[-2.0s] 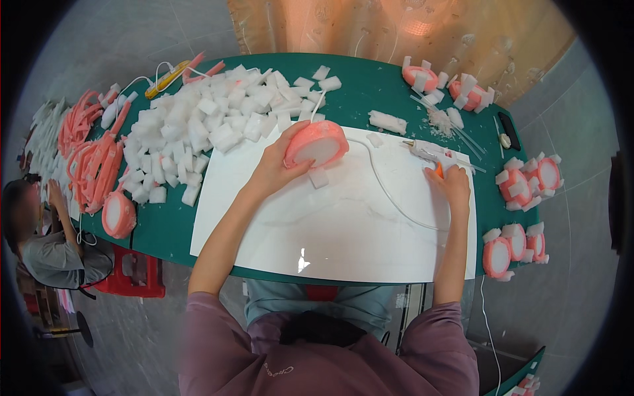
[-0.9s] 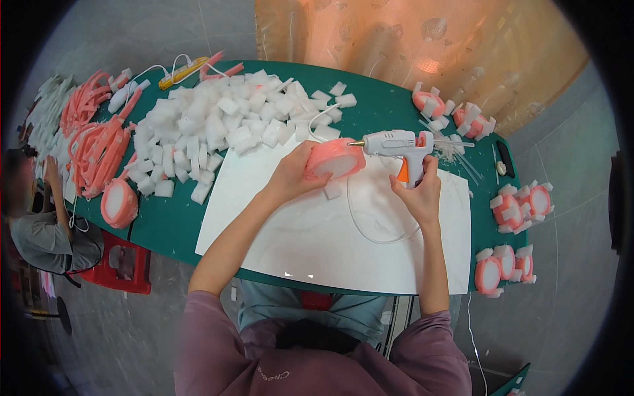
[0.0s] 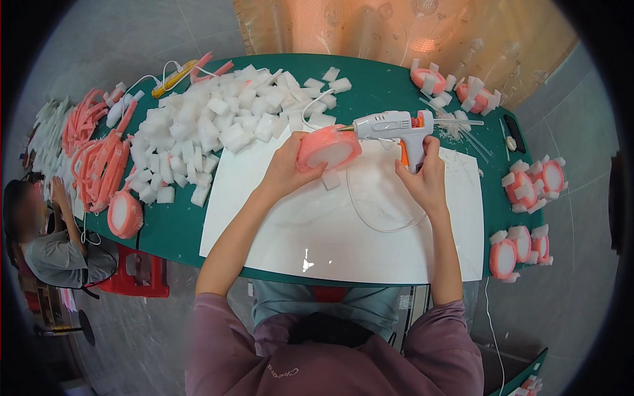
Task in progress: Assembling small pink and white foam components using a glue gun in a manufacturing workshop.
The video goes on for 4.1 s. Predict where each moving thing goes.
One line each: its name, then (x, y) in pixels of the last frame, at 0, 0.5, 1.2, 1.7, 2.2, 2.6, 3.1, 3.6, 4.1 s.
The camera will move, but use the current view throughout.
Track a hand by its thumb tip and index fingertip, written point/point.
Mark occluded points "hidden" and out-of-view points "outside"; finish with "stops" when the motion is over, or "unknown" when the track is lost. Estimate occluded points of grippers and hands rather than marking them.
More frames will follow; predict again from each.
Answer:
round white foam disc with pink rim: (329, 149) (330, 150) (333, 147) (323, 156) (345, 146) (326, 155) (338, 145) (335, 146) (326, 149)
white glue gun with orange trigger: (396, 129) (409, 134) (451, 155) (453, 161) stops
white foam block: hidden hidden hidden hidden hidden (245, 137) (358, 128) (349, 134) (345, 136)
left hand: (325, 166)/(311, 139) (324, 167)/(310, 138) (328, 164)/(315, 138) (331, 166)/(321, 137) (338, 164)/(327, 137) (336, 165)/(323, 134) (334, 165)/(321, 138) (333, 165)/(321, 139) (331, 166)/(319, 143)
right hand: (395, 162)/(418, 140) (396, 158)/(436, 137) (448, 169)/(463, 167) (286, 167)/(272, 148) (238, 149)/(236, 142) (252, 139)/(245, 110) (362, 141)/(355, 116) (354, 151)/(343, 122) (347, 149)/(338, 122)

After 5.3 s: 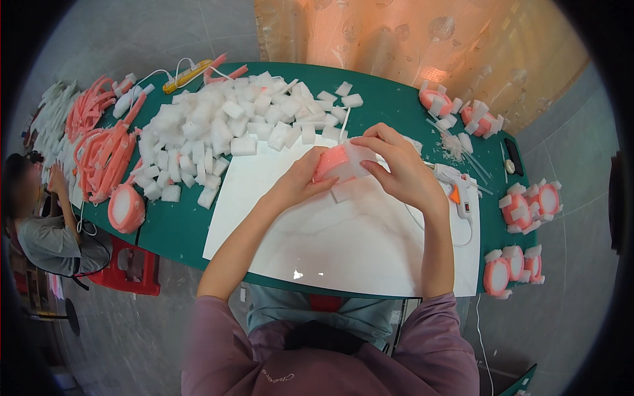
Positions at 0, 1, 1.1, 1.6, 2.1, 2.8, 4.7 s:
white foam block: (359, 158) (356, 163) (346, 168) (350, 172) (346, 172) (343, 165) hidden
right hand: (368, 165)/(357, 146) (361, 170)/(354, 149) (352, 180)/(343, 157) (352, 179)/(341, 155) (357, 189)/(340, 157) (357, 180)/(348, 147) (472, 304)/(468, 320)

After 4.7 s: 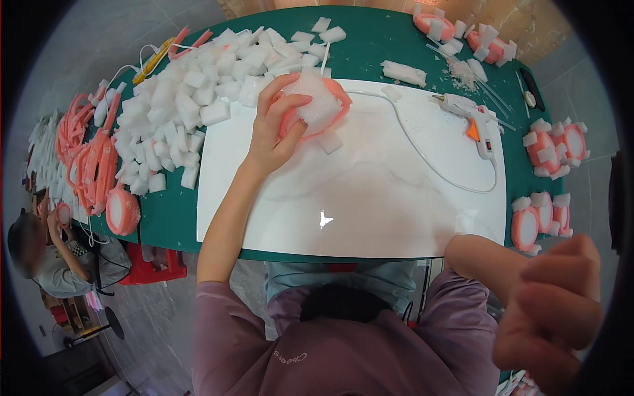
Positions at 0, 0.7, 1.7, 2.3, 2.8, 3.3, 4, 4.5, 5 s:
white foam block: hidden (304, 103) (314, 103) (313, 104) (321, 99) (319, 99) (321, 103) (315, 101) (320, 102)
right hand: (496, 305)/(484, 344) (351, 363)/(341, 383) (330, 85)/(319, 74) (330, 84)/(322, 74) (332, 84)/(327, 73) (328, 73)/(331, 70) (326, 78)/(330, 83) (317, 101)/(309, 79) (334, 102)/(310, 75)

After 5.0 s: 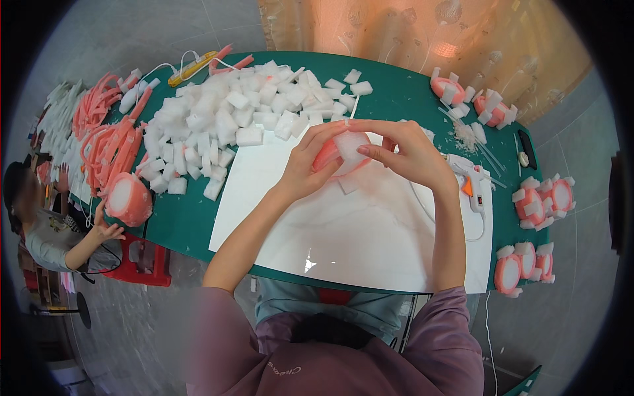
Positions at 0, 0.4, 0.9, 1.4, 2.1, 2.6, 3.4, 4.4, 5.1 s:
left hand: (335, 164)/(343, 126) (335, 162)/(343, 128) (339, 158)/(344, 124) (341, 162)/(346, 126) (343, 167)/(344, 124) (340, 165)/(343, 126) (343, 171)/(345, 126) (340, 172)/(345, 126) (342, 176)/(349, 131)
right hand: (364, 151)/(349, 125) (360, 155)/(352, 128) (362, 152)/(350, 122) (363, 160)/(353, 129) (362, 164)/(354, 128) (362, 161)/(361, 131) (366, 162)/(362, 131) (369, 149)/(362, 129) (373, 153)/(371, 141)

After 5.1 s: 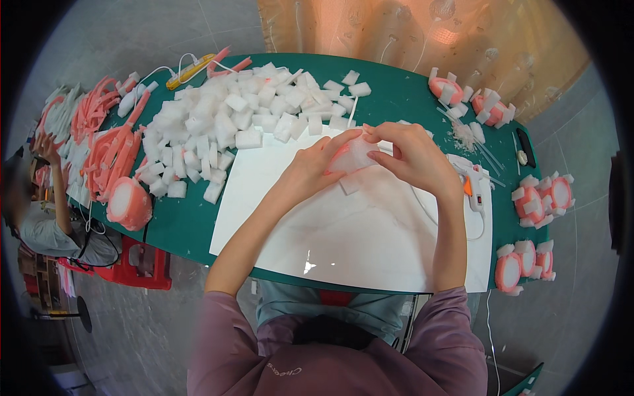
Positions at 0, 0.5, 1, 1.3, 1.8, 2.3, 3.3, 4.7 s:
left hand: (343, 178)/(349, 133) (346, 174)/(359, 130) (344, 174)/(353, 128) (341, 175)/(347, 126) (342, 177)/(338, 127) (342, 178)/(337, 128) (343, 178)/(339, 132) (353, 159)/(346, 112)
right hand: (374, 155)/(372, 142) (376, 151)/(375, 141) (374, 147)/(367, 134) (371, 150)/(366, 137) (369, 151)/(363, 139) (370, 142)/(359, 133) (371, 147)/(361, 138) (375, 134)/(372, 130)

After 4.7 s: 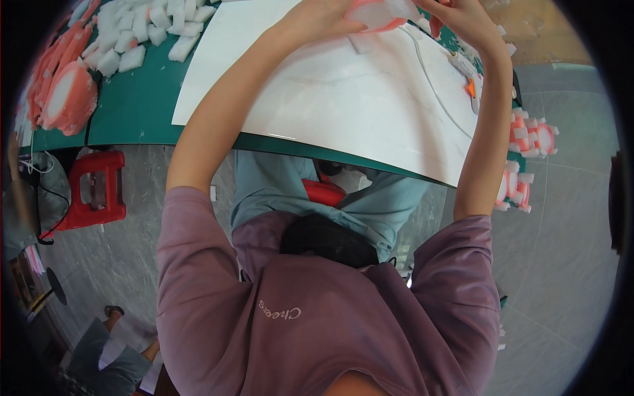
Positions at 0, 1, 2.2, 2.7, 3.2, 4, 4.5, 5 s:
round white foam disc with pink rim: (377, 12) (365, 13) (359, 20) (364, 22) (368, 24) stops
left hand: (376, 18)/outside (362, 22)/outside (362, 23)/outside (349, 13)/outside (362, 17)/outside (370, 17)/outside (366, 19)/outside (364, 18)/outside
right hand: outside (429, 13)/outside (425, 13)/outside (403, 17)/outside (587, 214)/(592, 183) (446, 318)/(449, 259) (458, 339)/(462, 281) (499, 330)/(494, 276)

